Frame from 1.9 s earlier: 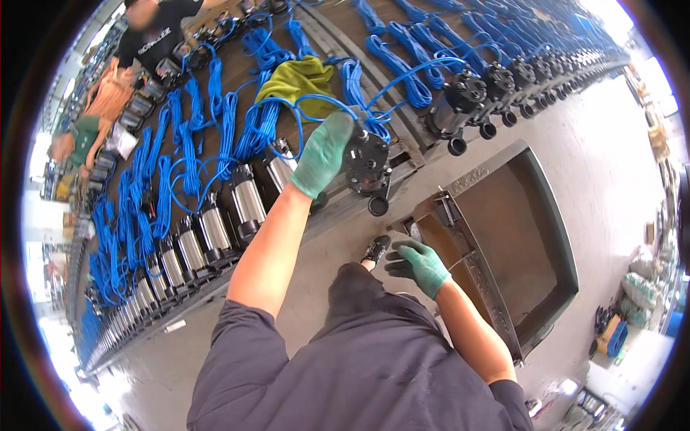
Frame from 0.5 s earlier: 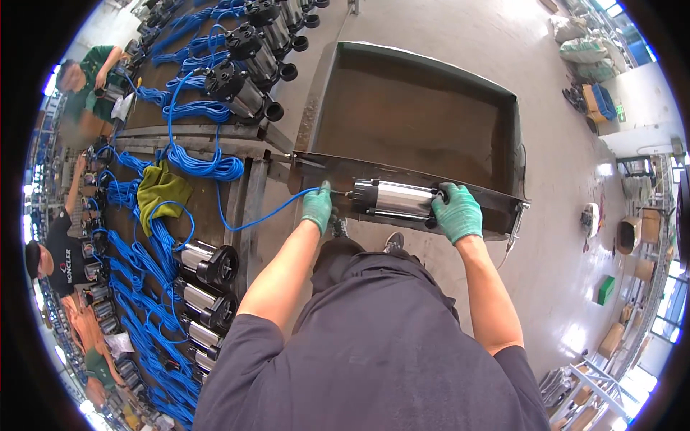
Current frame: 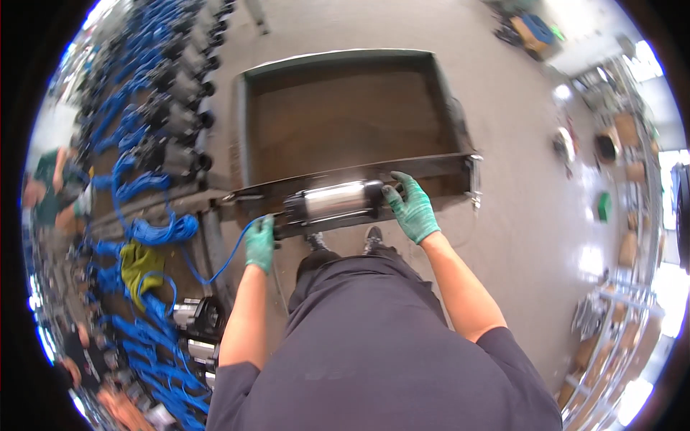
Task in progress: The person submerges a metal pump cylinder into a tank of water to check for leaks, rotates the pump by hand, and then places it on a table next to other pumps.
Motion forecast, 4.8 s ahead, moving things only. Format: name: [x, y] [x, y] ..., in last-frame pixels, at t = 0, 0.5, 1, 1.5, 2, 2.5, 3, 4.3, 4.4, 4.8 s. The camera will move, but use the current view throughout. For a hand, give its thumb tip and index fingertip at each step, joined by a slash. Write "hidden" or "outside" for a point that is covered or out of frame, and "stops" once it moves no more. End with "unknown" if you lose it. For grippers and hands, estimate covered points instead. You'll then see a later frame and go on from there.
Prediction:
metal air fitting with cross handle: hidden [472, 184] [410, 195] [388, 194] stops
left hand: [271, 216]/[275, 220] [307, 214]/[281, 207] stops
right hand: [386, 192]/[398, 176] [465, 189]/[470, 188] [426, 200]/[421, 194] [395, 189]/[391, 191] [397, 185]/[391, 198] [400, 179]/[389, 187] [392, 185]/[393, 181] [391, 199]/[390, 190] [390, 188]/[388, 194] [402, 202]/[393, 187]

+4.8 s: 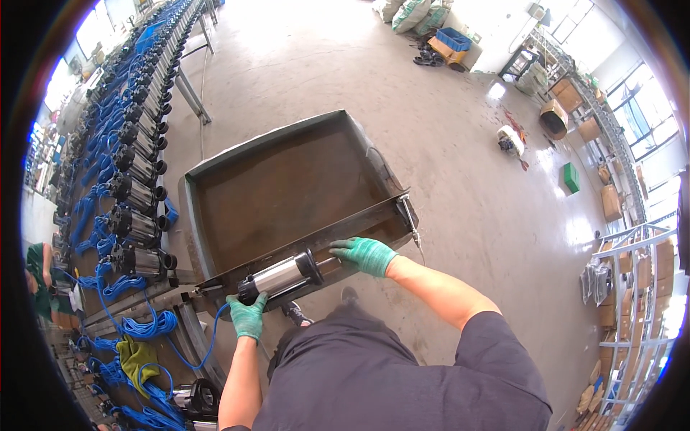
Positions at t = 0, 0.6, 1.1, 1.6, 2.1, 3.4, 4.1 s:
metal air gun with hose: [409, 214] [409, 214] [409, 214] [404, 212] [366, 259] [412, 221] [404, 217]
left hand: [264, 295]/[243, 294] [264, 293]/[243, 293] [262, 295]/[242, 295] [261, 295]/[240, 295] [264, 294]/[242, 294] [264, 293]/[242, 293] [225, 290]/[218, 293]
right hand: [345, 262]/[332, 251] [332, 247]/[333, 259] [407, 229]/[419, 222] [399, 202]/[401, 193] [358, 245]/[356, 245] [402, 212]/[406, 209] [339, 226]/[343, 217]

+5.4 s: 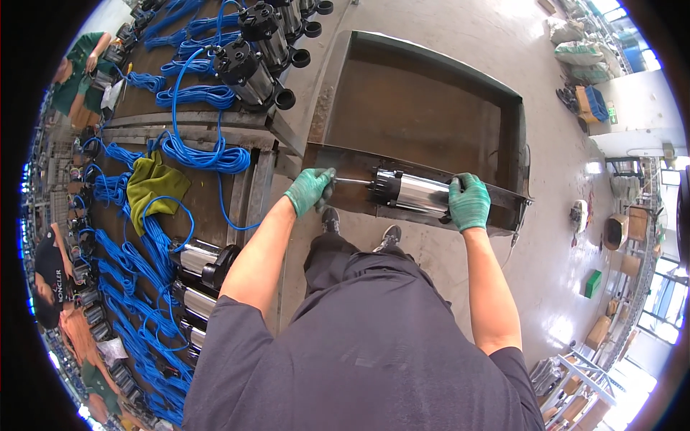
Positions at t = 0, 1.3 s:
left hand: [334, 172]/[336, 182] [344, 177]/[348, 170]

